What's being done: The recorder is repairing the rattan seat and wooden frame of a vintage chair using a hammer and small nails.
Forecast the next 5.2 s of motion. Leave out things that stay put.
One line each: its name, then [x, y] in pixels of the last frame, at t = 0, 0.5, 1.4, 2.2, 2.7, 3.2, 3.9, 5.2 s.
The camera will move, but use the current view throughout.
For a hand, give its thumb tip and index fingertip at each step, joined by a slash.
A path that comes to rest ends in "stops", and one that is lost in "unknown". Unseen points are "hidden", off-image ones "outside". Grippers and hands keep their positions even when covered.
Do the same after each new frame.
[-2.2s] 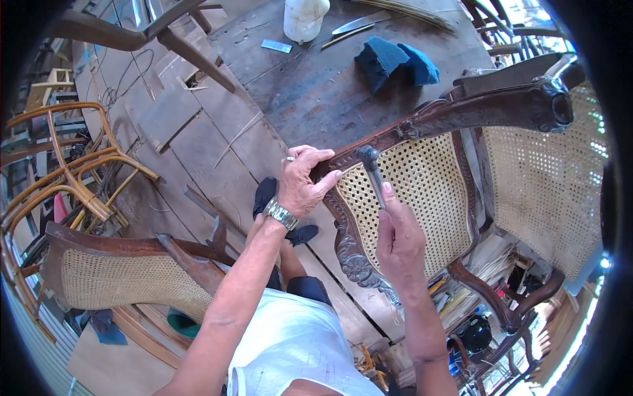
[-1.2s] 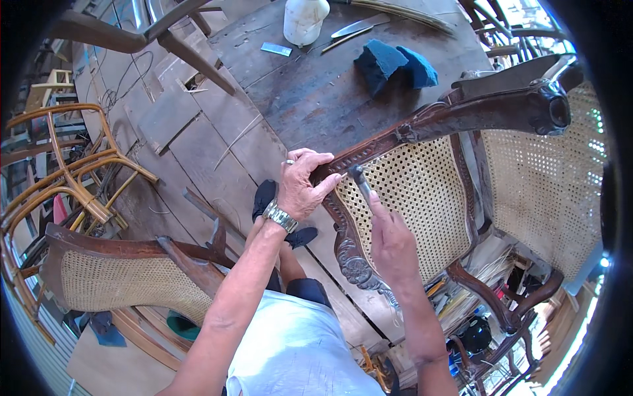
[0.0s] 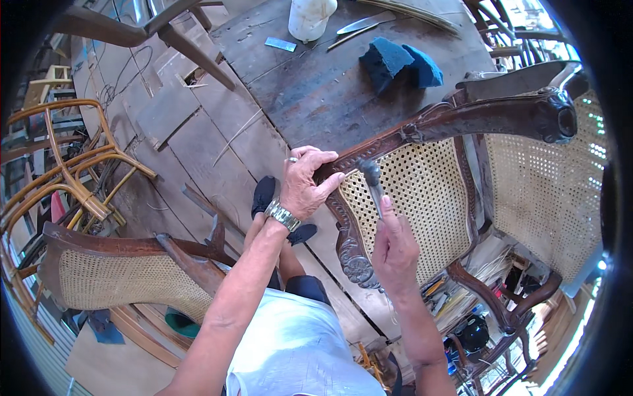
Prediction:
small metal hammer: [374, 184] [361, 187] [363, 185] [372, 187] [368, 188] [366, 189] [388, 197] [362, 191]
right hand: [379, 225]/[382, 197] [374, 224]/[372, 195] [375, 225]/[375, 196] [377, 228]/[383, 198] [379, 225]/[380, 196] [376, 223]/[377, 195] [390, 232]/[398, 204] [373, 230]/[376, 203]

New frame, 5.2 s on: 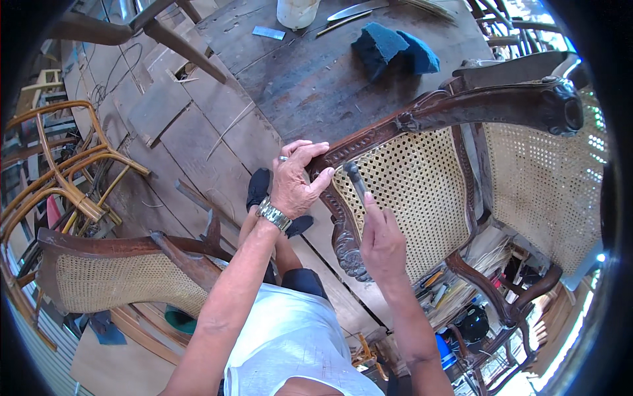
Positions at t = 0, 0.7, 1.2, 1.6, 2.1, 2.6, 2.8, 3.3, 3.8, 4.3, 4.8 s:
small metal hammer: [357, 182] [372, 186] [386, 274] [414, 296] [443, 277] [440, 283] stops
carved dark wooden armchair with rattan seat: [408, 199] [408, 199] [408, 199] [408, 199] [408, 199] [408, 199] [408, 199] [400, 202] [397, 199] [395, 197] [395, 193]
left hand: [328, 173]/[324, 149] [327, 171]/[323, 147] [332, 147]/[313, 137] [312, 120]/[294, 114] [299, 155]/[309, 131] [355, 276]/[364, 247] [326, 193]/[314, 164] [329, 108]/[311, 97] [332, 108]/[299, 98] [334, 109]/[302, 98] [348, 130]/[324, 124]
right hand: [369, 222]/[371, 194] [378, 223]/[382, 197] [377, 292]/[383, 285] [401, 301]/[403, 302] [428, 282]/[438, 280] [402, 277]/[412, 276] [400, 270]/[406, 272] [384, 278]/[396, 276] [389, 275]/[393, 277] [393, 278]/[396, 279] [396, 276]/[399, 272]

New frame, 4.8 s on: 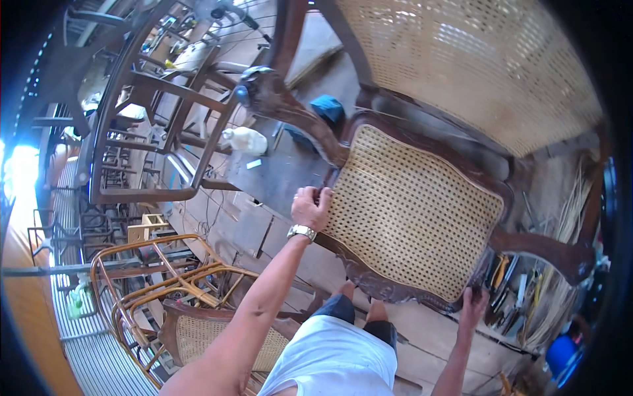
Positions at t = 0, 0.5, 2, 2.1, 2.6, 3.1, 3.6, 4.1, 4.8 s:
small metal hammer: [507, 277] [507, 277] [517, 247] [519, 246] [513, 305] [515, 299] [502, 302] [500, 305] [499, 305]
left hand: [328, 190]/[317, 195] [299, 176]/[297, 174] [426, 320]/[426, 316] [436, 313]/[438, 309] [443, 300]/[444, 297] [444, 296]/[441, 295] [435, 308]/[433, 307] [454, 290]/[454, 289] [455, 286]/[457, 285]
right hand: [469, 290]/[477, 285] [480, 291]/[488, 289] [507, 254]/[515, 252] [511, 250]/[516, 250] [508, 315]/[506, 319] [514, 313]/[512, 310] [503, 317]/[502, 311] stops

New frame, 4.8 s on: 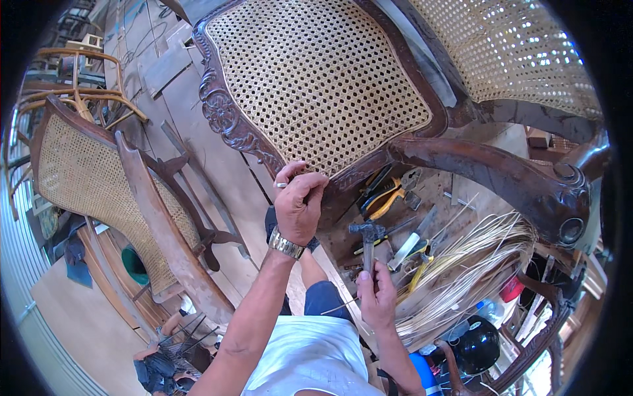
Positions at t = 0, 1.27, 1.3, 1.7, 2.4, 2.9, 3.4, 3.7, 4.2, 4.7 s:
left hand: [321, 183]/[324, 179] [332, 216]/[334, 213] [333, 216]/[335, 213] [313, 227]/[317, 219] [332, 187]/[332, 180] [329, 189]/[330, 183] [328, 193]/[330, 187] [327, 193]/[329, 188] [323, 183]/[326, 178] [320, 185]/[322, 182]
right hand: [362, 275]/[364, 266] [369, 272]/[369, 269] [369, 272]/[369, 269] [368, 269]/[368, 264] [369, 268]/[367, 264] [366, 260]/[370, 255] [362, 262]/[361, 257] [360, 266]/[364, 259] [367, 268]/[362, 261] [371, 268]/[367, 259]

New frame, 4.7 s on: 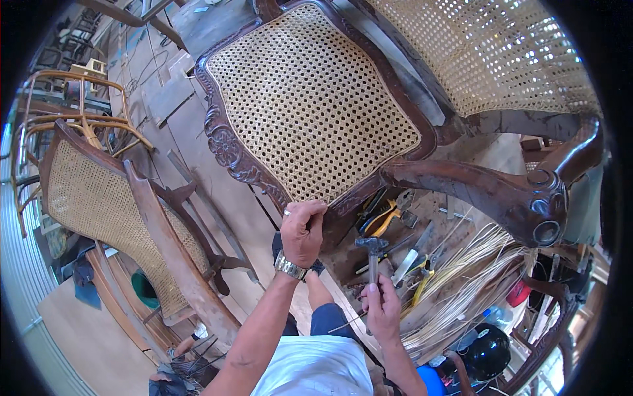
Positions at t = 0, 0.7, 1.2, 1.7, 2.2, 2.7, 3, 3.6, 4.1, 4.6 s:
small metal hammer: [373, 263] [372, 262] [373, 262] [389, 259] [408, 261] [433, 264] [433, 264] hidden hidden hidden
blue cloth: outside outside outside outside outside outside outside outside outside [159, 101]
left hand: [321, 211]/[322, 208] [322, 210]/[322, 209] [322, 211]/[323, 208] [322, 212]/[323, 208] [303, 245]/[306, 241] [226, 214]/[227, 212] [187, 146]/[190, 142] [246, 22]/[244, 21] [257, 1]/outside [161, 114]/[167, 121]
right hand: [372, 285]/[368, 278] [371, 284]/[370, 277] [370, 285]/[369, 276] [382, 282]/[389, 267] [424, 268]/[436, 256] [567, 288]/[572, 259] unknown

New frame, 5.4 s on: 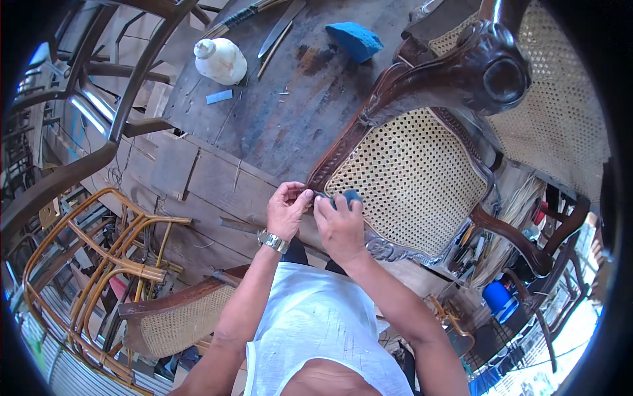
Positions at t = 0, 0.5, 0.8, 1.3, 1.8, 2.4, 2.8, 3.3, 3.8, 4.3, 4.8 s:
carved dark wooden armchair with rattan seat: [410, 180] [410, 180] [410, 180] [410, 180] [410, 180] [410, 180] [410, 180] [410, 180] [412, 179] [405, 175] [377, 154]
blue cloth: [347, 200] [368, 162] [370, 182] [371, 216] [372, 251] [383, 262] [385, 265] [341, 223] [320, 93] stops
left hand: [310, 191]/[304, 186] [311, 190]/[305, 186] [313, 192]/[306, 186] [323, 181]/[317, 165] [317, 174]/[314, 159] [323, 173]/[310, 151] [306, 165]/[300, 155] [299, 210]/[296, 202] [307, 164]/[289, 141] [295, 158]/[272, 141] [328, 209]/[308, 190]
right hand: [320, 216]/[321, 206] [334, 187]/[337, 185] [335, 178]/[339, 177] [373, 217]/[376, 208] [372, 240]/[375, 230] [390, 252]/[388, 241] [377, 262]/[387, 242] [330, 247]/[352, 218] [412, 263]/[420, 261] [421, 242]/[429, 237] [430, 235]/[430, 233]

